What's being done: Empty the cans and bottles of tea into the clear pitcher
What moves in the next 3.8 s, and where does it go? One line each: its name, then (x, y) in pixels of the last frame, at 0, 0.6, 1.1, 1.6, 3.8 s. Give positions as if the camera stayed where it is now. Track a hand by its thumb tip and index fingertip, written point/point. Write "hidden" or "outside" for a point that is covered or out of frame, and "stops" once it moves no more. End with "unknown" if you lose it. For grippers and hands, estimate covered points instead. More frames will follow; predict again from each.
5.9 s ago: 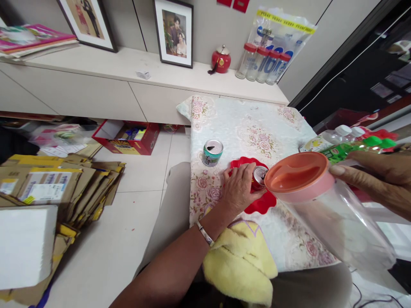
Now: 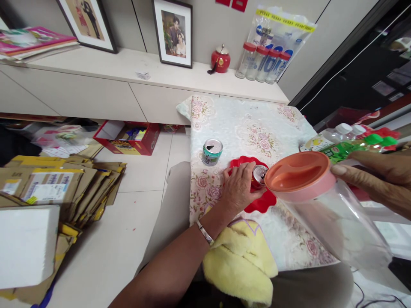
clear pitcher with orange lid: (328, 208) (328, 208) (328, 209) (329, 192) (317, 208)
right hand: (336, 175)/(337, 172) (334, 175)/(337, 175) (335, 174)/(339, 177) (378, 178)/(379, 196) (367, 219)/(377, 233)

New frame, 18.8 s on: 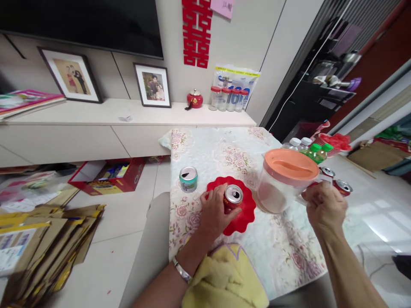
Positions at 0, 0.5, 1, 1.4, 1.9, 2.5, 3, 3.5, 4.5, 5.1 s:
red drink can: (232, 199) (231, 198) (232, 197) (233, 197) (233, 204) (232, 202) (232, 204) stops
yellow cloth: (226, 281) (226, 281) (226, 281) (211, 284) (276, 241) (249, 243) (253, 232) (260, 254) (248, 254) (241, 260)
left hand: (238, 206)/(228, 185) (234, 204)/(228, 185) (236, 205)/(229, 184) (242, 204)/(234, 183) (243, 215)/(235, 191) (240, 202)/(234, 192) (241, 212)/(235, 190) (243, 216)/(234, 192) (244, 217)/(236, 195) (243, 214)/(232, 189)
right hand: (322, 179)/(317, 194) (315, 189)/(308, 184) (265, 266)/(262, 255) (226, 294)/(218, 286) (285, 227)/(270, 210) (249, 217)/(241, 214) (250, 215)/(240, 204) (272, 234)/(262, 232) (248, 204)/(238, 201) (245, 221)/(239, 227)

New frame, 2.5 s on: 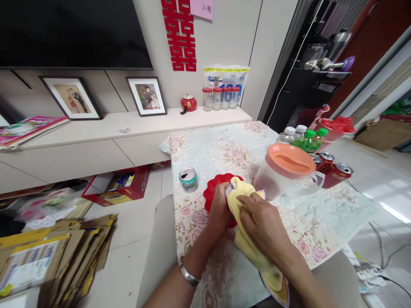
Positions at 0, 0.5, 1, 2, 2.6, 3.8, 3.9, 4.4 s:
red drink can: (230, 196) (231, 198) (230, 199) (231, 201) (232, 200) (233, 208) (237, 213) (244, 238)
yellow cloth: (249, 233) (253, 222) (258, 241) (249, 243) (242, 249) (237, 254) (242, 257) (267, 269)
left hand: (238, 196)/(232, 187) (241, 204)/(232, 185) (241, 208)/(231, 187) (243, 209)/(233, 189) (242, 206)/(229, 184) (247, 211)/(231, 191) (253, 220)/(236, 195) (267, 256)/(243, 211)
right hand: (246, 208)/(239, 206) (248, 206)/(238, 197) (268, 221)/(259, 221) (245, 196)/(237, 194) (243, 212)/(239, 218) (245, 235)/(256, 214) (252, 228)/(254, 206) (246, 219)/(239, 219)

